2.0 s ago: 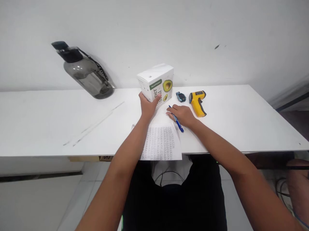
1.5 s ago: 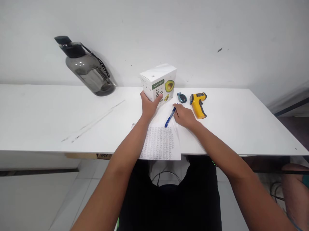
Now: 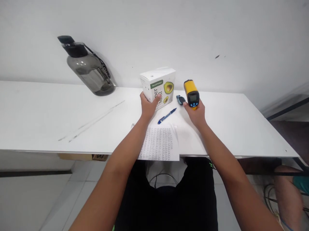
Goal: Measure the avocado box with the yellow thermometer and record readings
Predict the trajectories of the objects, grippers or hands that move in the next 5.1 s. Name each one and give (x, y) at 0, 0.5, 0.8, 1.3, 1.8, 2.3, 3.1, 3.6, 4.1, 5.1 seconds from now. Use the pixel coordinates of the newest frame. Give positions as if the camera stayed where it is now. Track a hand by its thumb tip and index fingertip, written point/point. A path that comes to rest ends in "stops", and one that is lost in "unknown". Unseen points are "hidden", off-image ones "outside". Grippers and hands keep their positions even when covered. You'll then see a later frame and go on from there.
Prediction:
white avocado box: (159, 87) (166, 89) (166, 88) (166, 89) (166, 89) (155, 86) (154, 86) (154, 86) (154, 86) (153, 84)
yellow infrared thermometer: (192, 95) (184, 99) (183, 100) (183, 100) (183, 101) (191, 95) (194, 95) (193, 101) (198, 100) (198, 104)
blue pen: (167, 116) (167, 116) (167, 116) (167, 116) (167, 116) (167, 116) (167, 116) (167, 116) (167, 116) (194, 97)
left hand: (160, 95)/(148, 91) (163, 95)/(153, 88) (163, 96)/(153, 87) (162, 96)/(153, 88) (163, 97)/(153, 88) (157, 93)/(143, 89) (159, 95)/(143, 91) (159, 95)/(144, 91) (159, 95)/(143, 89) (157, 94)/(141, 88)
right hand: (184, 103)/(186, 99) (178, 108)/(181, 104) (177, 109)/(179, 105) (177, 109)/(180, 105) (178, 109)/(180, 106) (183, 103)/(187, 98) (185, 101)/(189, 97) (185, 101)/(188, 99) (194, 105)/(200, 100) (185, 103)/(181, 103)

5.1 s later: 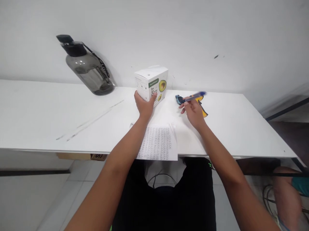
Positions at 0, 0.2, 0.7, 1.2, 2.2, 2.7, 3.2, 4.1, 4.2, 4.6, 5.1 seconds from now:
white avocado box: (152, 84) (152, 84) (141, 80) (153, 85) (161, 84) stops
blue pen: (193, 97) (196, 145) (175, 136) (173, 129) (184, 129) (184, 129) (184, 128) (184, 128) (184, 129) (180, 129) (164, 125)
paper sheet with handwritten readings: (156, 142) (156, 142) (159, 142) (155, 135) stops
left hand: (156, 94)/(140, 88) (156, 93)/(138, 87) (147, 85)/(131, 85) (157, 90)/(142, 89) (166, 95)/(148, 91) stops
right hand: (184, 104)/(180, 103) (176, 137)/(177, 137) (165, 127)/(161, 126) (166, 120)/(164, 118) (167, 131)/(177, 136) (166, 131)/(178, 136) (167, 131)/(178, 136) (168, 130)/(179, 135) (168, 131)/(178, 137) (172, 121)/(170, 120) (192, 106)/(195, 101)

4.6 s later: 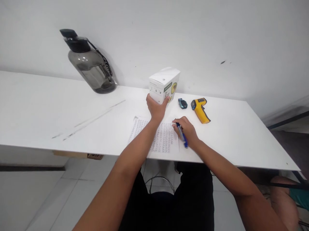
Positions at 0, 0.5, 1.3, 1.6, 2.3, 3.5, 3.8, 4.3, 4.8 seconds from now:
white avocado box: (165, 85) (163, 86) (168, 92) (173, 95) (173, 93) (164, 89) stops
yellow infrared thermometer: (200, 109) (199, 106) (195, 100) (190, 103) (189, 103) (199, 99) (199, 99) (201, 98) (204, 101)
blue pen: (182, 133) (165, 129) stops
left hand: (169, 97)/(152, 91) (168, 98)/(151, 92) (164, 92)/(159, 91) (169, 95)/(162, 91) (171, 97)/(161, 90) (166, 96)/(154, 91) (167, 97)/(153, 90) stops
right hand: (174, 124)/(172, 124) (195, 111)/(198, 105) (187, 107)/(190, 106) (185, 110)/(187, 107) (185, 111)/(186, 108) (192, 104)/(196, 104) (192, 104)/(196, 103) (193, 103)/(197, 103) (196, 107)/(200, 103)

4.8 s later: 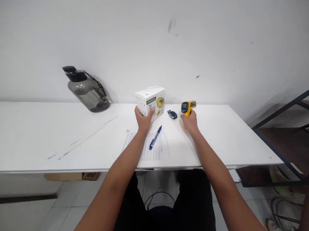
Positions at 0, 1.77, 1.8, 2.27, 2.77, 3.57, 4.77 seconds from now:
yellow infrared thermometer: (188, 109) (189, 117) stops
blue pen: (155, 138) (163, 119) (163, 117) (180, 135) (176, 147) stops
right hand: (182, 115)/(185, 111) (175, 118)/(173, 116) (175, 118)/(173, 114) (164, 124)/(165, 125) (160, 145)/(169, 153) (161, 146)/(171, 153) (161, 145)/(172, 151)

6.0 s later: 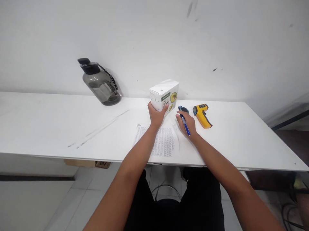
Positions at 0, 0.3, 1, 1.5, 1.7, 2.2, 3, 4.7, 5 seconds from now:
blue pen: (184, 124) (184, 124) (184, 124) (183, 124) (183, 124) (182, 124) (182, 124) (168, 124) (168, 124)

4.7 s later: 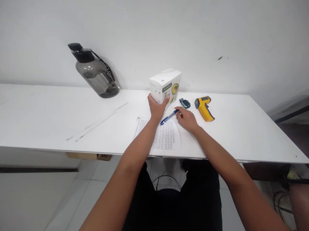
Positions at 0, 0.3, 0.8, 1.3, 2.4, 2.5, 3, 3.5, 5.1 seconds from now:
yellow infrared thermometer: (204, 107) (204, 107) (204, 107) (205, 105) (197, 95) (190, 98) (190, 99) (190, 99) (193, 98)
right hand: (178, 114)/(173, 108) (177, 114)/(173, 109) (178, 114)/(174, 109) (193, 106)/(191, 102) (188, 103)/(190, 103) (184, 108)/(187, 106) (184, 108)/(187, 107) (183, 109)/(187, 107) (184, 104)/(188, 100)

